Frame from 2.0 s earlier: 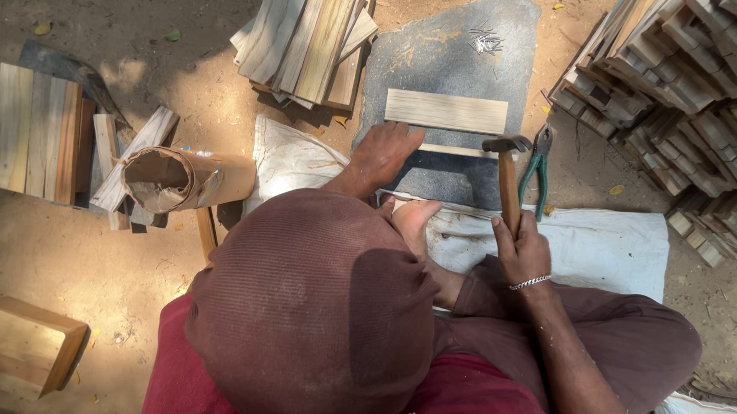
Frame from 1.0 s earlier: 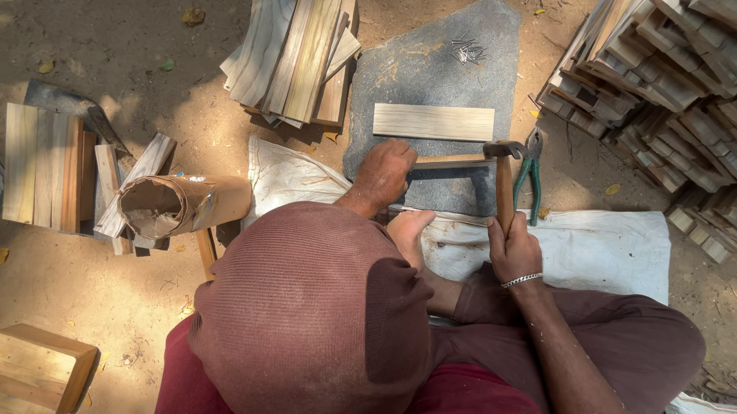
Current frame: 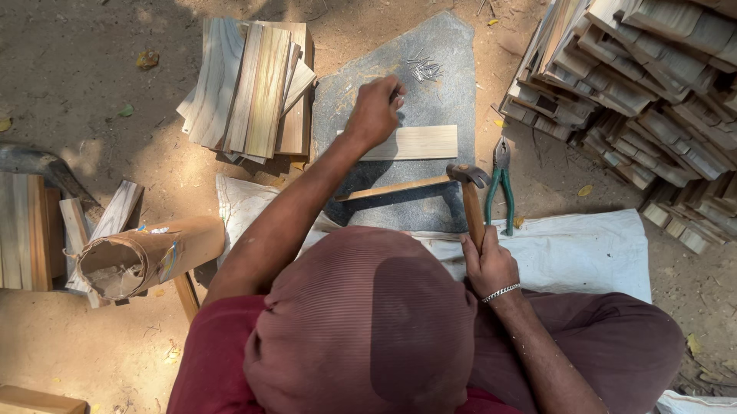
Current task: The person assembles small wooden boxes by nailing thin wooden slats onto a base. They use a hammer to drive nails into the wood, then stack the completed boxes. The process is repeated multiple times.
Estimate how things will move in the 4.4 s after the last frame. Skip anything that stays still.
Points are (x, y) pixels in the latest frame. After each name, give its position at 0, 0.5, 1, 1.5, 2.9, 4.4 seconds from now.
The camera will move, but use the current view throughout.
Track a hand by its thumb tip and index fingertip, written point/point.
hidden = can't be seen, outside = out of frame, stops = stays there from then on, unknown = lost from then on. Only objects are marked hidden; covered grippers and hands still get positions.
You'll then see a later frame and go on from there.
claw hammer with wooden handle: (473, 215) (475, 212) (475, 211) (476, 212) (492, 226) (562, 285)
left hand: (399, 101)/(400, 96) (399, 176)/(401, 174) (404, 176)/(404, 177) (406, 176)/(404, 179) (405, 183)/(403, 181) (391, 190)/(397, 185)
right hand: (463, 239)/(478, 238) (462, 236)/(483, 235) (463, 236)/(481, 237) (464, 236)/(483, 238) (474, 244)/(485, 244) (510, 275)/(512, 258)

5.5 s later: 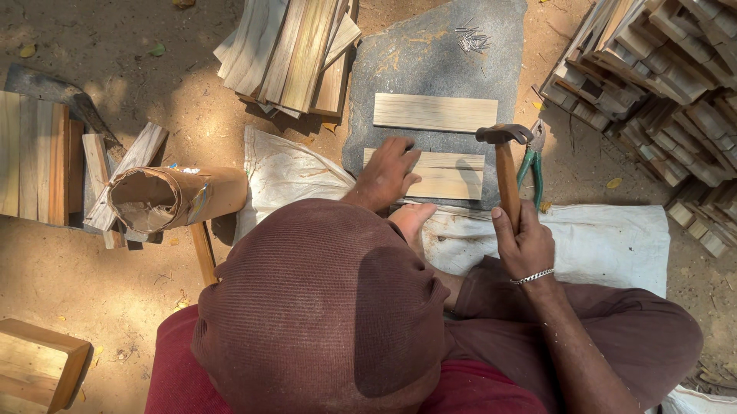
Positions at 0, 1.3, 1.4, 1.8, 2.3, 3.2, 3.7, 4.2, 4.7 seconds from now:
claw hammer with wooden handle: (508, 184) (503, 139) (502, 140) (502, 142) (501, 143) (518, 66) (539, 144) (555, 164) (508, 190)
wide two-strip wooden board: (428, 175) (432, 178) (431, 176) (432, 177) (441, 183) (437, 175) (443, 173) (451, 163) (449, 162)
pale straight-grained wooden slat: (435, 113) (437, 130) (437, 128) (437, 131) (438, 134) (439, 127) (452, 127) (461, 149) (459, 151)
left hand: (420, 177)/(420, 148) (391, 156)/(383, 135) (392, 156)/(382, 135) (393, 156)/(380, 136) (429, 204)/(428, 153) (423, 205)/(427, 154) (414, 149)/(385, 93) (395, 155)/(404, 141) (400, 148)/(410, 138)
right hand: (497, 211)/(511, 213) (479, 167)/(498, 161) (481, 170)/(500, 165) (480, 168)/(499, 163) (479, 170)/(499, 164) (532, 100)/(538, 87) (506, 160)/(512, 156) (524, 180)/(537, 177) (517, 211)/(531, 203)

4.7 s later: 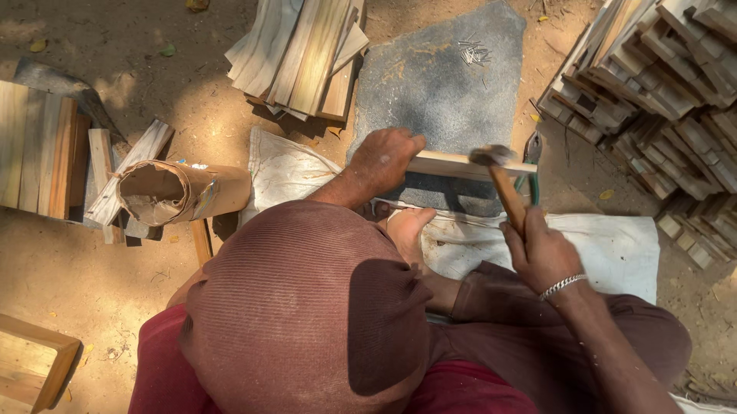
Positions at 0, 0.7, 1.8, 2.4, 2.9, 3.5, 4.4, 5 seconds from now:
claw hammer with wooden handle: (509, 200) (547, 203) (507, 208) (593, 160) (480, 269) stops
wide two-strip wooden board: (451, 173) (447, 174) (450, 131) (467, 135) (450, 174) outside hidden hidden
pale straight-grained wooden slat: (463, 162) (451, 135) (490, 118) (500, 124) (501, 145) outside hidden hidden
left hand: (404, 157)/(415, 149) (409, 203)/(416, 154) (465, 113)/(458, 90) (461, 135)/(454, 103) (435, 126)/(430, 115) (427, 160)/(428, 150) (316, 99)/(281, 64) (305, 117)/(240, 80)
right hand: (517, 221)/(531, 213) (531, 228)/(531, 224) (497, 230)/(496, 236) (547, 201)/(565, 198) (484, 254)/(499, 229) outside (531, 199)/(538, 181) (335, 62)/(342, 42)

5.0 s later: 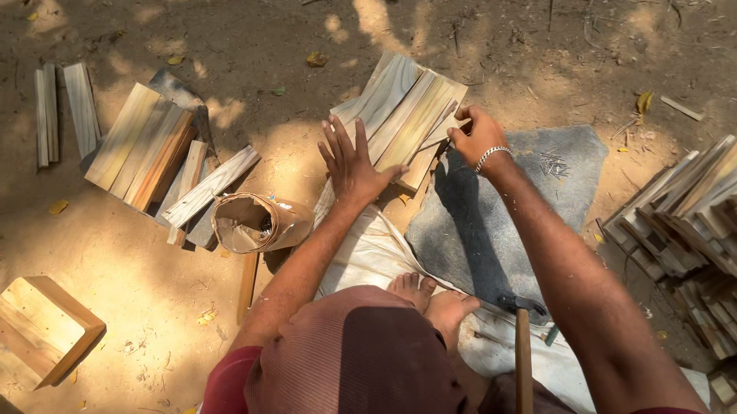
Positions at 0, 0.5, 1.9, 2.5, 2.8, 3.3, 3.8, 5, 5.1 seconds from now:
wide slat with wavy grain: (383, 99) (384, 125) (514, 213) (508, 208) (507, 203) stops
narrow pale wooden strip: (401, 116) (408, 129) (509, 237) (503, 234) (503, 229) stops
yellowish wooden slat: (419, 125) (429, 128) (508, 259) (501, 255) (502, 251) (505, 259) (518, 242) (505, 251) (507, 253)
left hand: (403, 169)/(356, 121) (389, 175)/(358, 144) (497, 238)/(512, 192) (469, 263)/(473, 208) (469, 256)/(475, 197) (460, 248)/(456, 225) (494, 260)/(496, 249) (461, 245)/(460, 209) (461, 243)/(461, 206)
right hand: (448, 129)/(459, 112) (403, 178)/(436, 148) (463, 262)/(490, 250) (525, 263)/(575, 230) (519, 269)/(585, 233) (549, 283)/(582, 267) (568, 295)/(617, 284) (528, 279)/(577, 257) (531, 278)/(583, 255)

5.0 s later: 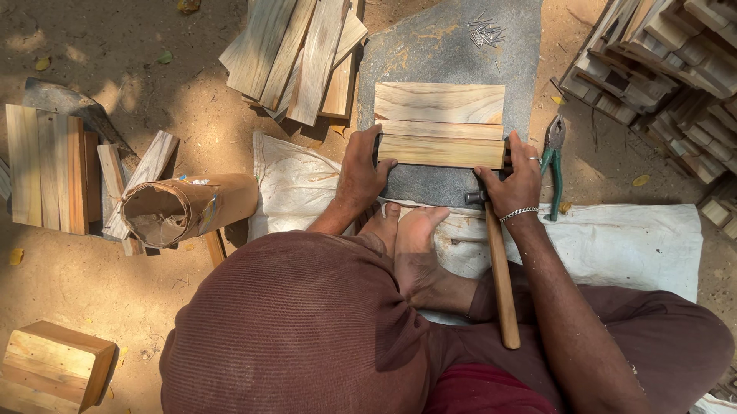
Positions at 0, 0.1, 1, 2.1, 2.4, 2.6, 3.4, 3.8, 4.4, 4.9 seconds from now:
claw hammer with wooden handle: (499, 259) (499, 259) (499, 259) (526, 243) (533, 238) (566, 214) (534, 209) (510, 202) (510, 202) (518, 197)
left hand: (395, 162)/(379, 126) (395, 161)/(378, 122) (391, 164)/(380, 135) (465, 30)/(470, 29) (446, 66)/(451, 58) (425, 81)/(427, 77) (435, 129)/(437, 128) (444, 145)/(445, 143) (445, 147)/(445, 146) (444, 148)/(446, 150)
right hand: (476, 172)/(515, 132) (478, 171)/(519, 128) (485, 167)/(519, 131) (486, 272)/(501, 241) (500, 252)/(515, 222) (520, 235)/(528, 215) (509, 226)/(538, 188) (495, 216)/(520, 176) (493, 216)/(518, 175) (504, 214)/(535, 170)

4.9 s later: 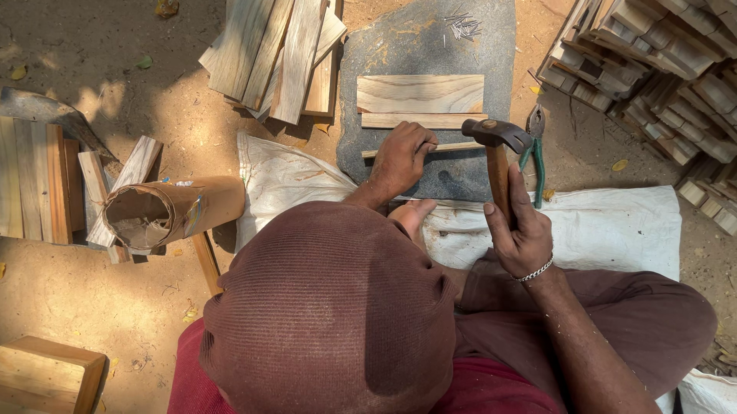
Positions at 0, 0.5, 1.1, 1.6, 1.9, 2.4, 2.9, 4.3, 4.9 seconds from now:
claw hammer with wooden handle: (500, 184) (467, 184) (492, 192) (559, 209) (496, 191) (477, 180) (462, 176) (494, 149) (549, 116)
narrow pale wooden strip: (424, 120) (424, 120) (424, 120) (424, 120) (424, 120) (424, 120) (424, 120) (431, 149) (433, 151)
yellowish wooden slat: (438, 148) (430, 147) (434, 147) (431, 150) (431, 151) (435, 172) (430, 167) (425, 175) (434, 178)
left hand: (431, 145)/(432, 147) (432, 146)/(433, 143) (430, 153)/(432, 148) (427, 155)/(428, 131) (426, 155)/(425, 137) (427, 164)/(427, 136) (429, 175)/(424, 156) (390, 166)/(372, 138) (430, 196)/(429, 159)
right hand: (491, 207)/(518, 162) (473, 211)/(485, 168) (477, 214)/(497, 174) (511, 223)/(557, 197) (478, 209)/(502, 179) (472, 202)/(490, 161) (454, 200)/(469, 160) (474, 169)/(495, 157) (530, 129)/(544, 120)

